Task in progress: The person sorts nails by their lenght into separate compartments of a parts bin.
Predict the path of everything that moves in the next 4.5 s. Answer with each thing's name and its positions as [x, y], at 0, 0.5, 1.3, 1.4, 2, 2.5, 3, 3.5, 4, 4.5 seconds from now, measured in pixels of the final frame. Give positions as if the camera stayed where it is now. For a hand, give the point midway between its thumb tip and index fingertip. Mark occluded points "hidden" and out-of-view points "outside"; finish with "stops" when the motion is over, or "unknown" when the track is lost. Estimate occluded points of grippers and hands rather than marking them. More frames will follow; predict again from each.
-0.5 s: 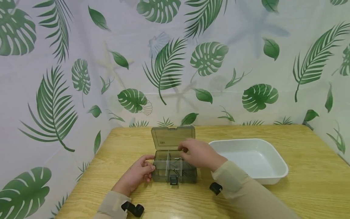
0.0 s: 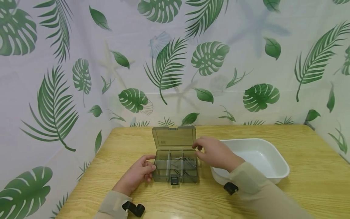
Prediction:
small metal nail: [217, 159] [217, 159] [218, 166] [220, 169] [207, 162] [197, 156] [175, 162] [159, 164] [160, 172] [160, 172]
right hand: [197, 147] [216, 152] [222, 161] [223, 162] [218, 152] [203, 153] [183, 157] [169, 159] [172, 158] [192, 153]

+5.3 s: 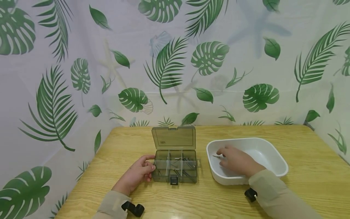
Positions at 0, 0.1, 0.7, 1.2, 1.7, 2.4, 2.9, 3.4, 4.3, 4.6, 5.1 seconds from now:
small metal nail: [216, 156] [216, 156] [220, 167] [212, 153] [185, 152] [162, 153] hidden hidden hidden hidden hidden
translucent gray parts bin with hinged lid: [174, 156] [174, 156] [174, 156] [174, 156] [174, 156] [174, 156] [174, 156] [174, 156] [174, 160] [175, 163] [175, 165]
left hand: [163, 157] [163, 157] [162, 156] [163, 156] [163, 156] [163, 156] [163, 156] [160, 143] [170, 142] [175, 160] [178, 166]
right hand: [220, 156] [220, 157] [225, 161] [215, 151] [191, 151] [170, 150] [172, 149] [195, 143] [189, 144] [185, 160] [183, 166]

